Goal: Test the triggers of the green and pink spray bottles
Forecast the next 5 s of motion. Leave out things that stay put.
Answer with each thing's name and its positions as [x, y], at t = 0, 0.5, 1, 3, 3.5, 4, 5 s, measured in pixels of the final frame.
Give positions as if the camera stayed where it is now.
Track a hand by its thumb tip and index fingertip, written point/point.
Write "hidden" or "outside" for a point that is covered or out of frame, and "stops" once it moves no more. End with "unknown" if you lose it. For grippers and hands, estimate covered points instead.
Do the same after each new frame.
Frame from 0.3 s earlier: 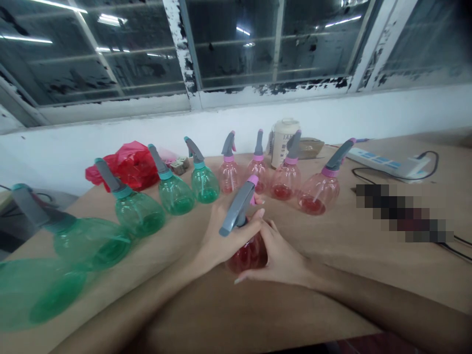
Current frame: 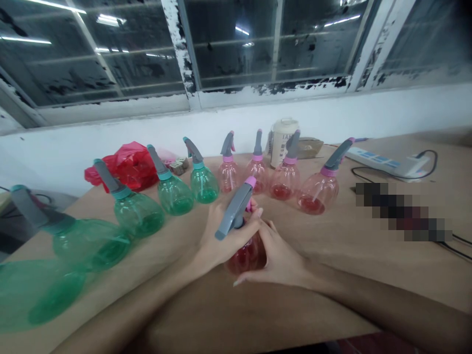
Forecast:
pink spray bottle: [244, 243] [245, 240] [256, 235] [362, 213] stops
green spray bottle: [28, 292] [28, 292] [28, 292] [28, 292] [26, 288] [88, 336] [255, 230]
left hand: [260, 211]/[256, 213] [261, 210]/[253, 202] [277, 231]/[253, 198] [11, 321]/outside [41, 300]/outside outside/[76, 324] [271, 266]/[252, 219]
right hand: [237, 287]/[238, 218] [237, 284]/[239, 218] [239, 266]/[245, 232] unknown

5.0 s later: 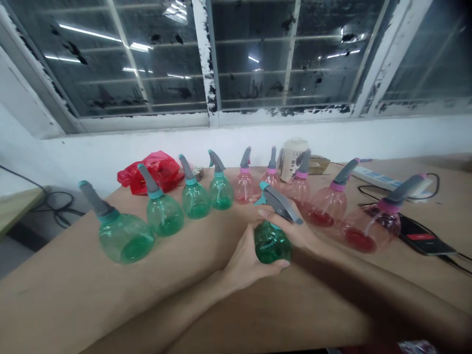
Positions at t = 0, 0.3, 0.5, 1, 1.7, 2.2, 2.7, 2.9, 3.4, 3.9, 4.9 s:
left hand: [288, 266]/[269, 222] [284, 264]/[268, 218] [284, 264]/[267, 215] [286, 265]/[267, 216] [285, 264]/[267, 218] [286, 264]/[267, 217] [269, 246]/[263, 217] [250, 225]/[245, 216] [249, 231]/[247, 217] stops
right hand: [261, 211]/[258, 201] [257, 209]/[253, 202] [256, 207]/[256, 207] [259, 209]/[254, 199] [261, 210]/[254, 201] [259, 210]/[256, 203] [258, 210]/[258, 209] [259, 213]/[258, 205] [260, 213]/[258, 204] [261, 210]/[265, 213] [260, 213]/[259, 204]

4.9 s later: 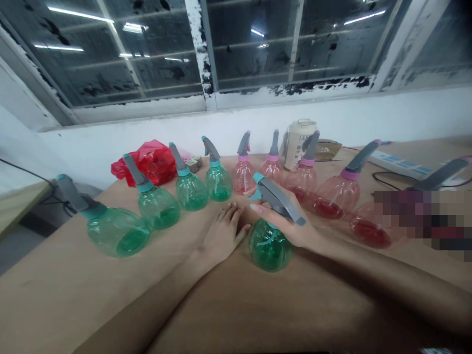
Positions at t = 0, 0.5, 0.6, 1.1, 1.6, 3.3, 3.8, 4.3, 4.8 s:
green spray bottle: [271, 232] [272, 232] [274, 232] [272, 234] [272, 233] [273, 233] [272, 233] [197, 263] [40, 330]
right hand: [254, 209]/[253, 198] [255, 208]/[254, 199] [256, 207]/[256, 205] [253, 213]/[253, 202] [253, 213]/[252, 201] [253, 213]/[253, 201] [253, 213]/[253, 201] [169, 239]/[177, 219] outside

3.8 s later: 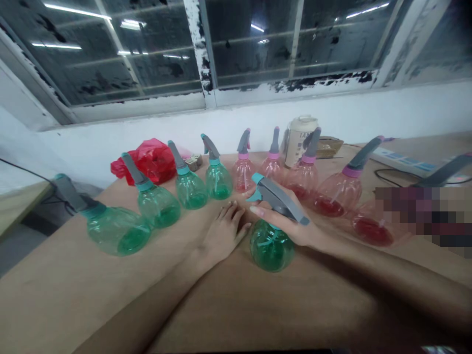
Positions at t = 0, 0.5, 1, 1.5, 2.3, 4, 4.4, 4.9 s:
green spray bottle: [273, 232] [199, 261] [49, 325] [52, 276] [55, 267] stops
green spray bottle: [113, 225] [113, 225] [113, 225] [113, 225] [157, 252] [275, 231] [275, 232] [271, 231]
right hand: [253, 211]/[253, 199] [169, 239]/[176, 218] outside [43, 214]/[76, 187] [129, 236]/[143, 232] unknown

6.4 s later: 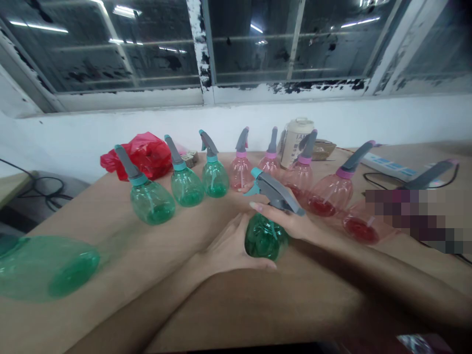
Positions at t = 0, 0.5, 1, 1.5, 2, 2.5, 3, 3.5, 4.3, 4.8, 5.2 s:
green spray bottle: [267, 226] [269, 225] [270, 225] [269, 224] [268, 225] [269, 225] [269, 226] [269, 225] [273, 232] [259, 226] [135, 243]
left hand: [277, 270]/[265, 209] [243, 224]/[238, 205] [243, 223]/[239, 207] [243, 223]/[239, 207] [242, 222]/[240, 207] [243, 223]/[240, 208] [242, 223]/[240, 208] [243, 222]/[241, 208] [243, 223]/[240, 208] [230, 248]/[230, 228] [177, 334]/[183, 288]
right hand: [252, 206]/[248, 196] [254, 204]/[253, 195] [257, 201]/[258, 196] [254, 202]/[255, 189] [254, 204]/[256, 193] [255, 201]/[258, 198] [254, 201]/[257, 192] [254, 204]/[254, 191] [257, 206]/[264, 209] [236, 210]/[235, 193] [71, 233]/[80, 215]

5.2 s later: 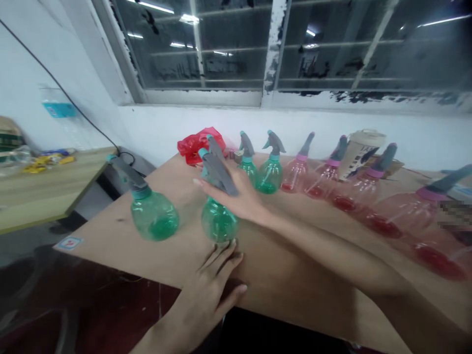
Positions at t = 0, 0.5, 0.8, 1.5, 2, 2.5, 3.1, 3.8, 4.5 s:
green spray bottle: [219, 207] [192, 195] [191, 196] [190, 191] stops
green spray bottle: [216, 152] [216, 152] [216, 152] [216, 152] [218, 179] [279, 217] [353, 216] [352, 208] [359, 214]
left hand: [245, 288]/[245, 255] [235, 274]/[236, 247] [235, 276]/[236, 250] [234, 272]/[235, 248] [234, 271]/[235, 249] [240, 268]/[236, 238] [345, 257]/[326, 201] [335, 246]/[311, 193] [343, 258]/[321, 206]
right hand: [199, 186]/[202, 175] [163, 171]/[177, 169] [157, 176]/[172, 164] [217, 168]/[228, 163] [205, 157]/[214, 158] [258, 194]/[268, 194] [326, 197]/[321, 181] [319, 191]/[318, 177] [328, 194]/[330, 188]

